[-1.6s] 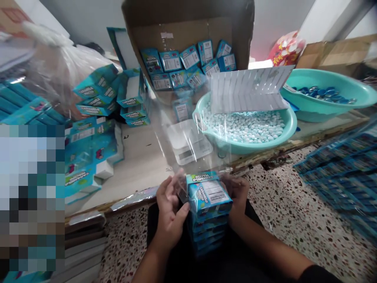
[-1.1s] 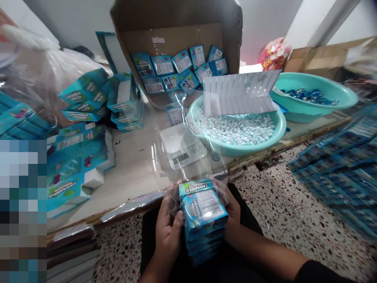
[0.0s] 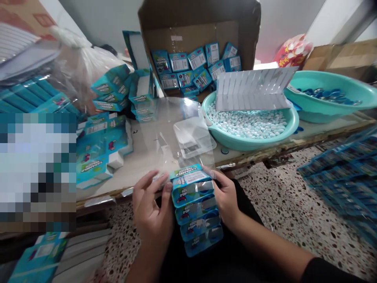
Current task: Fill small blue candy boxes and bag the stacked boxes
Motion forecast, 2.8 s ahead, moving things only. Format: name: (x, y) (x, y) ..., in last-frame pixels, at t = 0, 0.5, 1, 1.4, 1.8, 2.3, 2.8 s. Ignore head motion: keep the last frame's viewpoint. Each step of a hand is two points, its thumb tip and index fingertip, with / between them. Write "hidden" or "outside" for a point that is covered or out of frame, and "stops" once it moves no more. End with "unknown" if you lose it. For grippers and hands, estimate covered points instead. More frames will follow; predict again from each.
stack of blue candy boxes: (197, 211) (202, 205) (199, 197) (197, 196) (198, 197) (200, 198) (203, 199)
clear plastic bag: (183, 157) (185, 156) (180, 159) (180, 153) (181, 152) (177, 148) (171, 148)
left hand: (170, 185)/(165, 174) (170, 183)/(179, 173) (187, 200)/(178, 175) (180, 203)/(182, 192) (180, 214)/(187, 200) (183, 204)/(177, 193) (188, 215)/(185, 207)
right hand: (205, 177)/(200, 168) (211, 174)/(202, 168) (207, 206)/(205, 165) (203, 206)/(215, 169) (206, 204)/(210, 177) (217, 191)/(210, 183) (214, 184)/(207, 167)

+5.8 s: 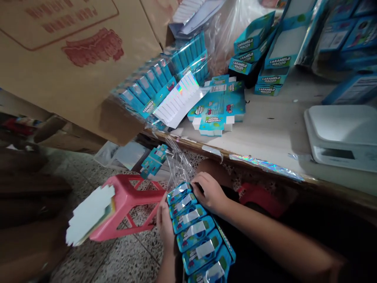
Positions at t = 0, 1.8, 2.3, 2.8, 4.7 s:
stack of blue candy boxes: (197, 237) (220, 227) (207, 235) (206, 228) (215, 224)
clear plastic bag: (186, 200) (211, 201) (193, 210) (195, 204) (212, 217)
left hand: (166, 203)/(168, 196) (201, 204)/(202, 202) (198, 224)/(190, 215) (198, 218)/(196, 214) unknown
right hand: (193, 186)/(190, 188) (226, 188)/(218, 186) (213, 195)/(206, 195) (214, 195)/(209, 196) (258, 250)/(244, 242)

